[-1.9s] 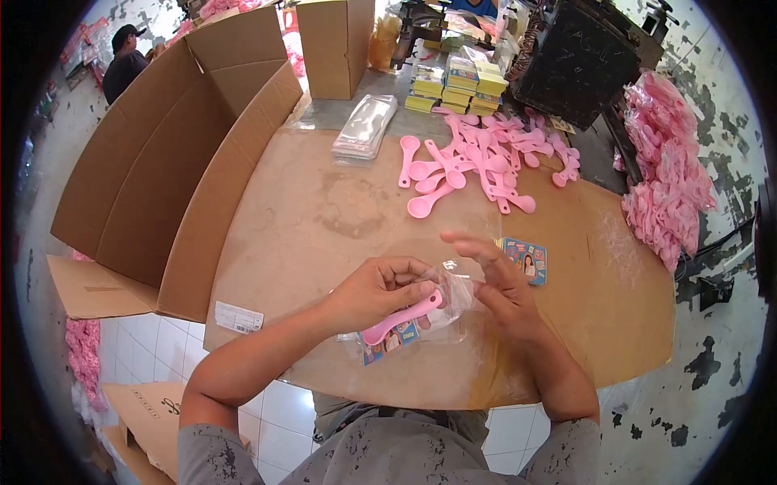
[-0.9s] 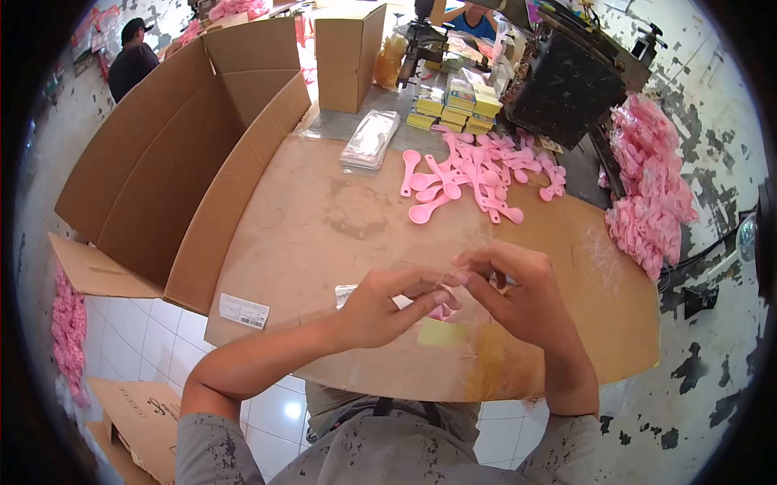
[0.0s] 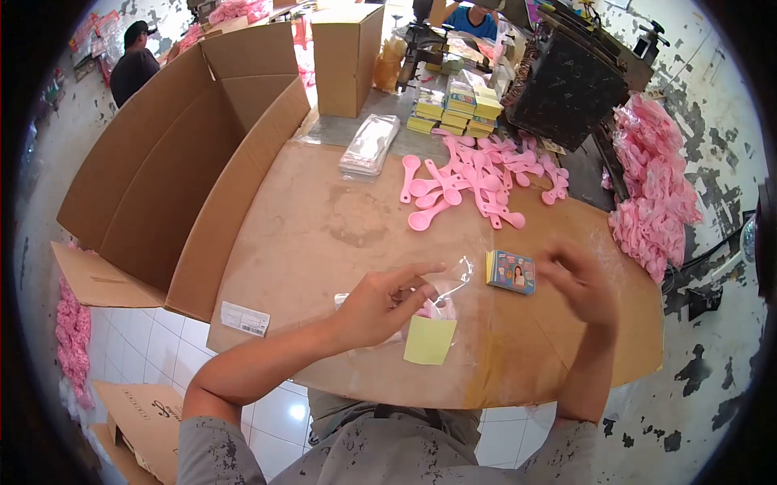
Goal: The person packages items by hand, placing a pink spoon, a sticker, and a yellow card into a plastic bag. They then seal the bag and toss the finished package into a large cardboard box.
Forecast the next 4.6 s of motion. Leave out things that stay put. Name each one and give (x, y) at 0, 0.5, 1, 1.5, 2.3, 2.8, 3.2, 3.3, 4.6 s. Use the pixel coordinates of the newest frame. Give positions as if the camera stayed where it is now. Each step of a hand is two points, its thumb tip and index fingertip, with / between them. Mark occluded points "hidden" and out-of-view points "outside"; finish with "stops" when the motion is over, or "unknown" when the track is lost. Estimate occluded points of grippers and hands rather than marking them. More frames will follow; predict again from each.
clear bag packed with pink spoon and card: (431, 330) (438, 332) (441, 311) (444, 309) (443, 311) (440, 294) (221, 156) hidden hidden
clear plastic bag: (418, 314) (418, 314) (418, 314) (418, 314) (418, 314) (418, 314) (418, 314) (441, 308) (445, 302)
blue picture card with yellow back: (514, 272) (514, 272) (514, 272) (514, 272) (514, 272) (514, 272) (514, 272) (515, 271) (485, 276)
left hand: (428, 295)/(442, 268) (432, 293)/(442, 265) (426, 280)/(432, 256) (420, 283)/(431, 273) (424, 283)/(432, 272) (417, 281)/(424, 263) (402, 282)/(410, 257) (416, 309)/(424, 293) (425, 285)/(427, 260)
right hand: (540, 272)/(541, 270) (608, 271)/(615, 249) (457, 290)/(450, 274) (469, 285)/(461, 276) (467, 282)/(460, 265) (479, 286)/(471, 270) (524, 270)/(525, 251) (525, 271)/(527, 255) (494, 281)/(493, 260)

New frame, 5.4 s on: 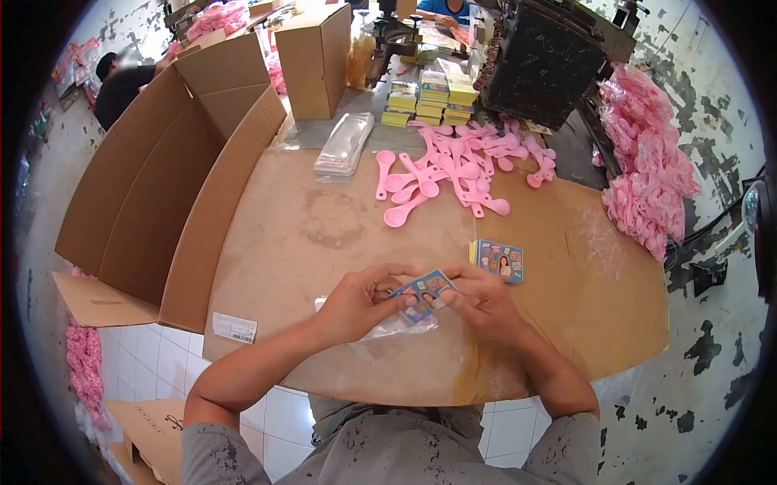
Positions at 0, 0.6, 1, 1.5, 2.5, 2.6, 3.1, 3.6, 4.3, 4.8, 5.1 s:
clear plastic bag: (407, 312) (399, 291) (395, 297) (393, 296) (398, 321) (396, 328) (421, 307) (414, 331) (406, 342) (405, 329) (414, 323)
blue picture card with yellow back: (424, 296) (389, 299) (387, 301) (386, 302) (392, 332) (390, 341) (395, 345) (402, 350) (397, 352) (398, 336) (411, 330)
pink plastic spoon: hidden hidden hidden (427, 232) (400, 316) (397, 325) (426, 301) hidden hidden hidden hidden
bunch of pink plastic spoons: (431, 182) (431, 182) (418, 192) (410, 200) stops
left hand: (410, 300)/(417, 275) (396, 279)/(397, 251) (397, 280)/(402, 262) (397, 276)/(402, 256) (407, 294)/(418, 281) (408, 302)/(420, 287) (417, 325)/(430, 276) (408, 300)/(428, 282) (406, 306)/(416, 282) (401, 289)/(410, 262) (402, 287)/(407, 252)
right hand: (443, 291)/(442, 269) (446, 213)/(440, 200) (440, 196)/(437, 183) (447, 245)/(440, 233) (444, 276)/(433, 262) (430, 297)/(422, 288) (448, 298)/(443, 285) (433, 286)/(433, 273) (419, 283)/(416, 265) (614, 245)/(614, 230) (588, 248)/(591, 226)

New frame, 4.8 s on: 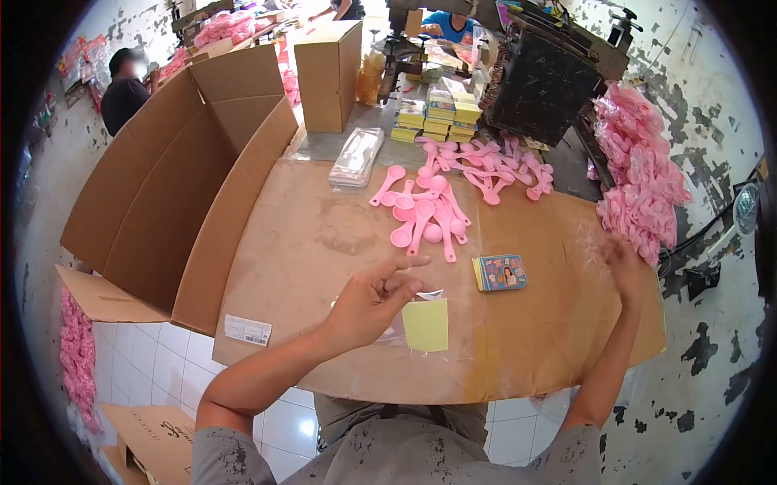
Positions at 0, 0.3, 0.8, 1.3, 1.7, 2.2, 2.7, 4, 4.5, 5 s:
clear plastic bag: (425, 324) (432, 318) (436, 308) (442, 304) (439, 314) (436, 316) (444, 309) (443, 307) (471, 274) (432, 280)
blue picture card with yellow back: (425, 325) (432, 320) (436, 309) (442, 304) (439, 314) (436, 317) (444, 312) (443, 305) (471, 272) (434, 280)
pink plastic spoon: hidden hidden hidden hidden hidden hidden hidden (438, 338) (444, 327) (449, 315)
left hand: (420, 287)/(427, 264) (421, 286)/(424, 255) (410, 273)/(412, 251) (422, 285)/(429, 278) (417, 275)/(424, 268) (406, 267)/(418, 277) (423, 282)/(435, 266) (422, 291)/(430, 277) (399, 272)/(402, 248) (407, 285)/(410, 263)
right hand: (608, 251)/(608, 237) (585, 253)/(587, 232) (442, 302)/(437, 278) (459, 287)/(452, 276) (454, 294)/(449, 285) (452, 298)/(447, 289) (460, 293)/(453, 280) (458, 295)/(450, 276) (493, 262)/(489, 250) (483, 271)/(477, 256)

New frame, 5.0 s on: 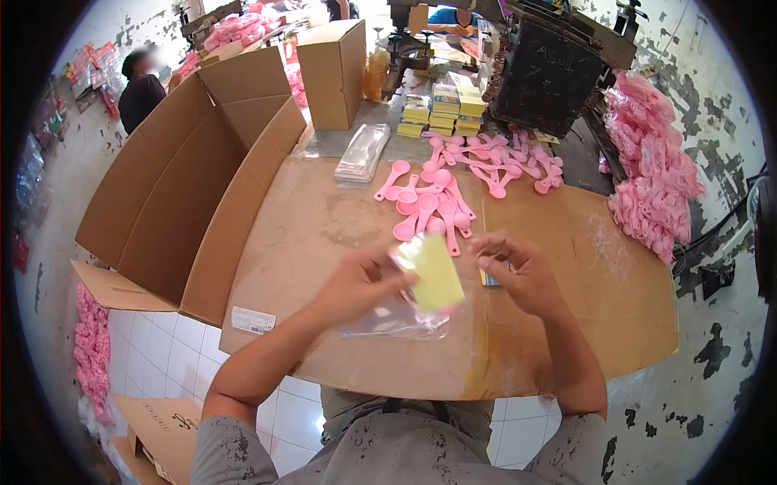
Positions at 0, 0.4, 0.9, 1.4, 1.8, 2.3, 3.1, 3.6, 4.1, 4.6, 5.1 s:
clear plastic bag: (429, 273) (194, 169) hidden hidden hidden hidden hidden hidden hidden hidden hidden
blue picture card with yellow back: (431, 273) (194, 169) hidden hidden hidden hidden hidden hidden hidden hidden hidden
clear plastic bag: (395, 320) (395, 320) (410, 296) (400, 295) (412, 301) (393, 303) (394, 320) (392, 320) (396, 318) (399, 325) (388, 324)
blue picture card with yellow back: (492, 276) (492, 276) (486, 262) (451, 271) (425, 283) (385, 297) (390, 315) (383, 320) (387, 317) (390, 325) (369, 334)
pink plastic spoon: (449, 227) (449, 227) (449, 227) (449, 227) (449, 227) (443, 220) (448, 283) (449, 268) (450, 282) (443, 293) (398, 321)
left hand: (404, 278)/(409, 256) (410, 287)/(410, 267) (417, 289)/(416, 270) (416, 280)/(411, 250) (424, 301)/(428, 271) (410, 275)/(416, 255) (420, 291)/(429, 281) (418, 288)/(427, 269) (419, 293)/(426, 273) (422, 297)/(431, 286) (417, 298)/(428, 297)
right hand: (481, 264)/(476, 249) (507, 265)/(507, 247) (496, 269)/(497, 258) (473, 285)/(468, 260) (457, 283)/(458, 269) (451, 230)/(462, 226) (463, 277)/(454, 272) (463, 263)/(458, 254) (464, 275)/(458, 269) (447, 278)/(438, 265) (464, 291)/(424, 247)

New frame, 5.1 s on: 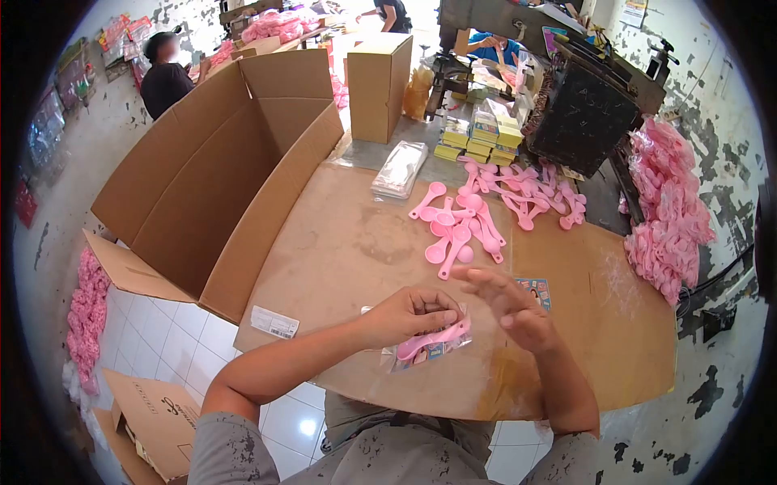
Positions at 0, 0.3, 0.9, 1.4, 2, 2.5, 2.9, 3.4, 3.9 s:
clear plastic bag: (431, 343) (448, 347) (444, 349) (434, 346) (441, 336) (446, 335) (457, 329) stops
blue picture card with yellow back: (427, 353) (433, 352) (444, 351) (433, 347) (441, 340) (446, 336) (457, 330) stops
pink plastic spoon: (432, 339) (451, 366) hidden hidden hidden hidden hidden hidden hidden
left hand: (452, 319)/(461, 320) (455, 329)/(468, 304) (449, 313)/(467, 283) (444, 312)/(456, 279) (444, 302)/(456, 274) (447, 301)/(457, 281) (450, 303)/(457, 290) (448, 307)/(457, 295) (447, 303)/(455, 297)
right hand: (505, 318)/(470, 273) (474, 339)/(470, 330) (489, 282)/(490, 270) (457, 294)/(459, 276) (629, 282)/(632, 270) (474, 321)/(472, 291) (473, 314)/(471, 299) (485, 306)/(478, 298) (483, 309)/(478, 303)

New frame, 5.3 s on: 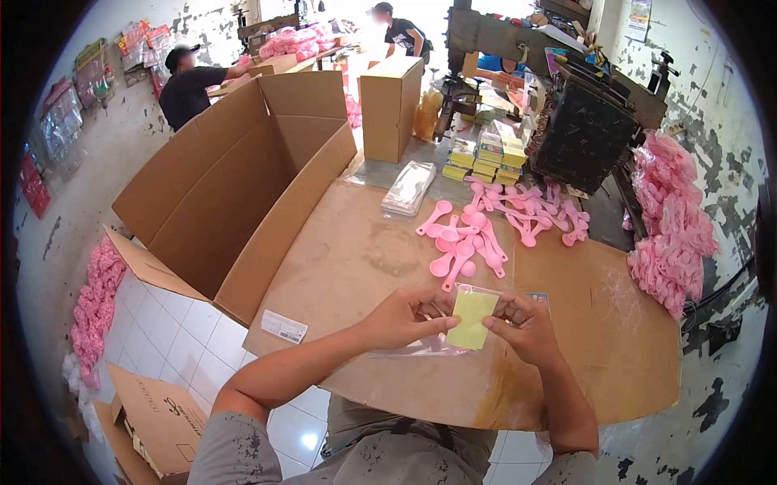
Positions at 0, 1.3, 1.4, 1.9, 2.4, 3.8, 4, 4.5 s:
clear plastic bag: (419, 348) (427, 337) (430, 336) (436, 320) (439, 319) (443, 334) stops
blue picture card with yellow back: (537, 302) (527, 298) (516, 301) (477, 324) (492, 300) (443, 331) (441, 329) (436, 332)
left hand: (449, 321)/(457, 313) (443, 322)/(444, 312) (441, 320)/(443, 311) (443, 297)/(444, 287) (449, 302)/(451, 279) (454, 326)/(465, 302) (455, 315)/(465, 295) (454, 319)/(463, 299)
right hand: (486, 323)/(488, 306) (539, 300)/(541, 292) (527, 305)/(528, 298) (489, 330)/(483, 322) (507, 306)/(507, 285) (482, 322)/(474, 316) (493, 275)/(491, 263) (495, 247)/(500, 238)

